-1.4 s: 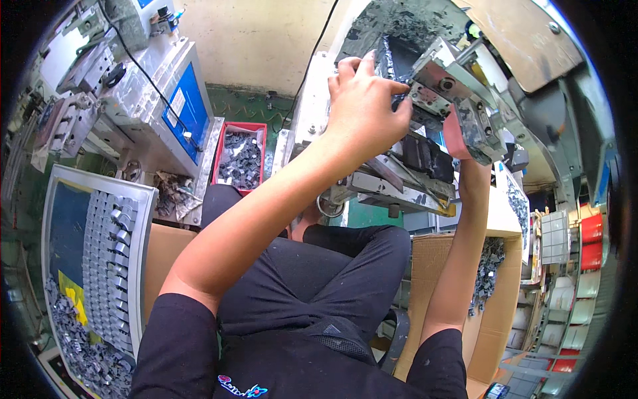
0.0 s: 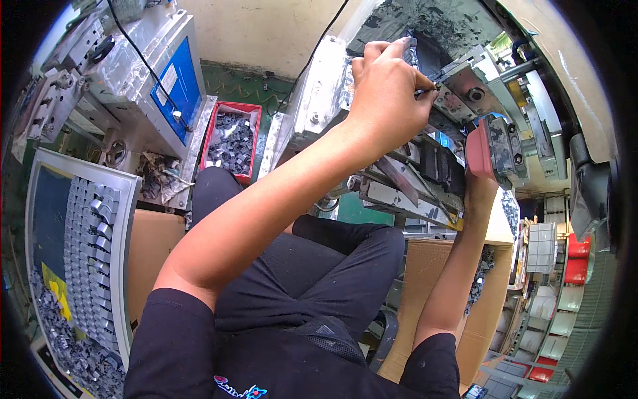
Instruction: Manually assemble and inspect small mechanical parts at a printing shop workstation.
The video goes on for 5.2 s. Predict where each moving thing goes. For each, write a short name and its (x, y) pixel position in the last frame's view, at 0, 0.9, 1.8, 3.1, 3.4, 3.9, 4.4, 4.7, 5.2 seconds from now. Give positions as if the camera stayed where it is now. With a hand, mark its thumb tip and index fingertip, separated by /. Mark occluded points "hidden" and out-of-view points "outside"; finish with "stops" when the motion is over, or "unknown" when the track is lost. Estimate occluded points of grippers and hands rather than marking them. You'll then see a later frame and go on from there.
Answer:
left hand: (430, 97)/(431, 86) (433, 97)/(427, 82) (429, 96)/(428, 84) (425, 96)/(422, 81) (422, 94)/(418, 80) (404, 53)/(398, 38) (405, 55)/(401, 43) (408, 42)/(402, 33) (419, 44)/(416, 36)
right hand: (470, 150)/(479, 140) (476, 139)/(484, 126) (468, 148)/(477, 129) unknown

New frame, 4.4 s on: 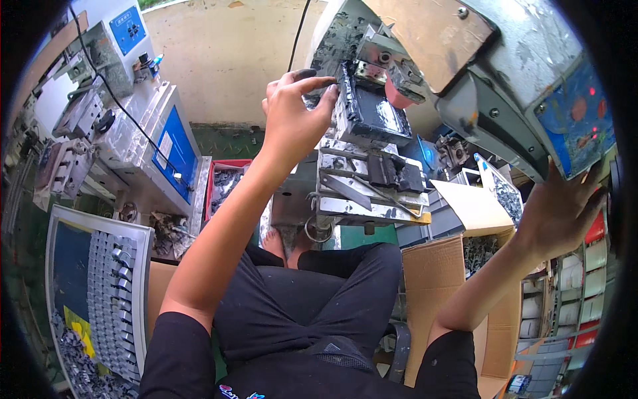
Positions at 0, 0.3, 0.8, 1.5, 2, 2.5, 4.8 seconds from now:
left hand: (331, 91)/(329, 81) (335, 78)/(333, 71) (353, 74)/(351, 67) (354, 73)/(349, 67) (356, 70)/(348, 64) (356, 70)/(348, 63) (250, 147)/(249, 146)
right hand: (603, 208)/(606, 150) (495, 146)/(489, 135) (423, 102)/(416, 103) (411, 95)/(408, 101) (410, 85)/(407, 75) (406, 77)/(401, 73) (448, 120)/(452, 110)

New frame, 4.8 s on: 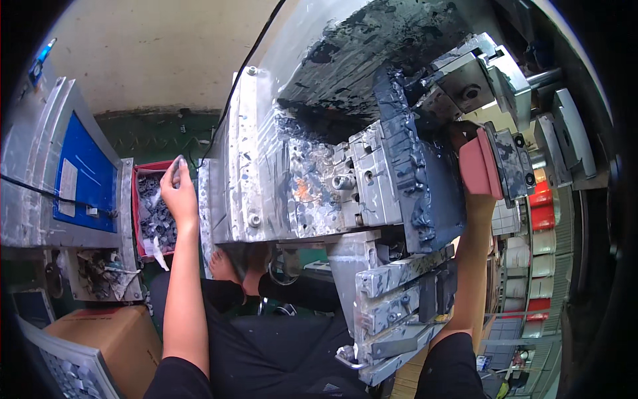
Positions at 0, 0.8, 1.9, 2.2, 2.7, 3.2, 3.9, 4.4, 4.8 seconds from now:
grey metal blade holder plate: (439, 105) (439, 105) (439, 105) (439, 105) (439, 105) (439, 105) (442, 111) (448, 113) (461, 111)
left hand: (183, 163)/(180, 159) (183, 164)/(180, 160) (188, 157)/(186, 150) (387, 117)/(377, 92) (424, 102)/(406, 81) (414, 92)/(395, 74) (421, 96)/(398, 72) (421, 103)/(393, 67) (436, 93)/(422, 65)
right hand: (466, 156)/(473, 144) (465, 170)/(474, 157) (472, 177)/(483, 162) (467, 167)/(473, 151) (456, 132)/(452, 115) unknown

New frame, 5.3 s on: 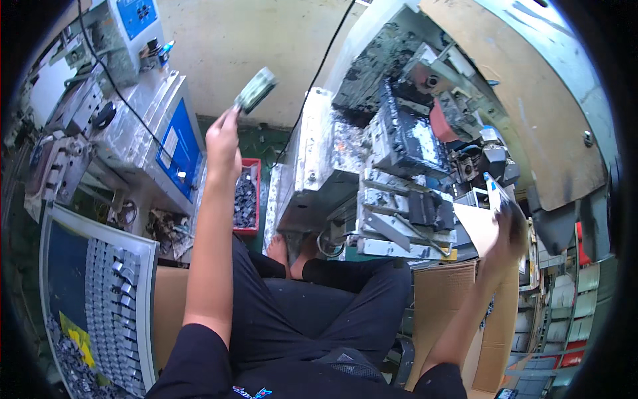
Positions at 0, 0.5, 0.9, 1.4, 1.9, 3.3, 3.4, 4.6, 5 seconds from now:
grey metal blade holder plate: (255, 91) (203, 187) (197, 202) (206, 199) (211, 200) (216, 194) stops
left hand: (233, 107)/(238, 105) (195, 204)/(199, 201) (189, 216)/(193, 216) (200, 213)/(205, 211) (202, 211)/(206, 212) (209, 204)/(213, 206) stops
right hand: (506, 215)/(509, 206) (285, 225)/(284, 214) (287, 148)/(286, 139) (274, 143)/(275, 135) (332, 292)/(327, 283) (432, 138)/(431, 133) (422, 114)/(421, 111) (417, 98)/(407, 89) (418, 101)/(406, 91)

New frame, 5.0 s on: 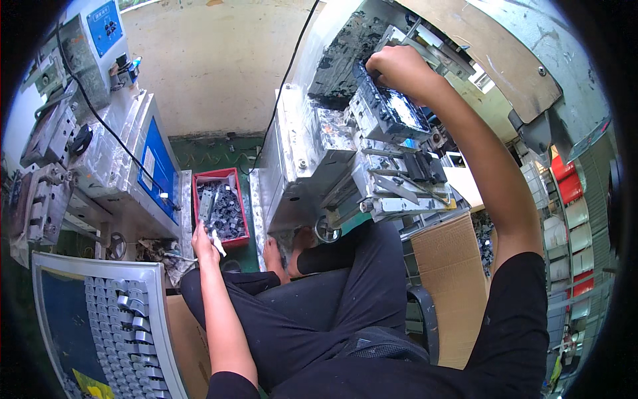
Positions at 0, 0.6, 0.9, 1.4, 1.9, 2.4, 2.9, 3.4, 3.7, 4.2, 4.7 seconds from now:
narrow ink-stained metal blade: hidden hidden hidden hidden hidden hidden (357, 64) (367, 52) (369, 45) (362, 61) (323, 113)
right hand: (388, 77)/(376, 71) (396, 68)/(393, 69) (409, 64)/(405, 62) (406, 66)/(401, 61) (382, 65)/(380, 65) (373, 61)/(370, 62) (358, 55)/(360, 53) (369, 40)/(371, 38) (369, 33)/(376, 34) (361, 54)/(363, 45) (340, 45)/(345, 33)

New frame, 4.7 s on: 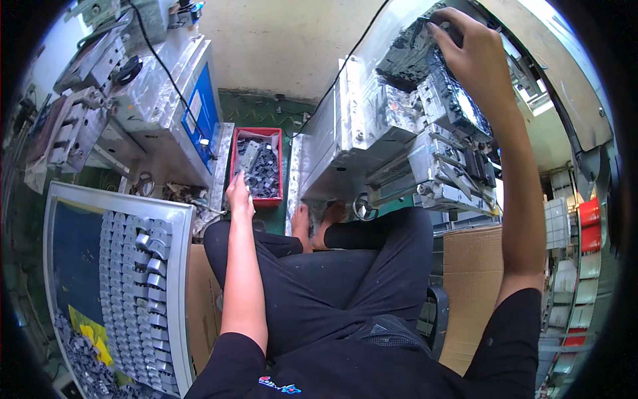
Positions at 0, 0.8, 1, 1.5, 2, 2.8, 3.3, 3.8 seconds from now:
grey metal blade holder plate: (248, 158) (234, 173) (231, 177) (234, 184) (242, 180) (255, 179) stops
narrow ink-stained metal blade: (393, 89) (312, 169) (312, 182) (320, 182) (315, 173) (301, 190) stops
left hand: (241, 170)/(245, 169) (225, 185)/(228, 183) (222, 190)/(225, 187) (222, 197)/(226, 196) (229, 193)/(231, 191) (241, 189)/(244, 186) stops
right hand: (428, 28)/(432, 18) (321, 172)/(323, 159) (331, 189)/(329, 185) (338, 183)/(341, 175) (331, 171)/(332, 164) (314, 180)/(313, 182) stops

